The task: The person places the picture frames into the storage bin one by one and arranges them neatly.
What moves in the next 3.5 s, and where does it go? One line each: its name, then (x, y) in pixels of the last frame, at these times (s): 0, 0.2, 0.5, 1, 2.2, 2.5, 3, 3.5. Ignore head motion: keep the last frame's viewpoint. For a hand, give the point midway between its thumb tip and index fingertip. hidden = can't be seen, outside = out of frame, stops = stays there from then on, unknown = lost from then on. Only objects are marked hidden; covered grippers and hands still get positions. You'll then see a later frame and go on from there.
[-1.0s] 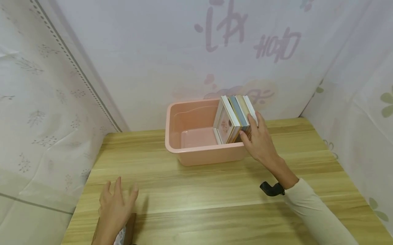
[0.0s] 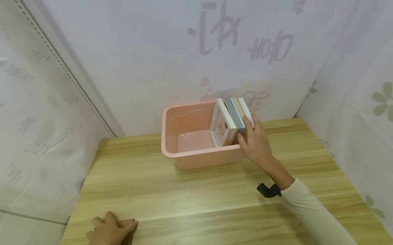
brown wooden picture frame: (126, 233) (126, 232) (127, 223) (130, 196) (161, 129) (173, 118) (190, 115) hidden

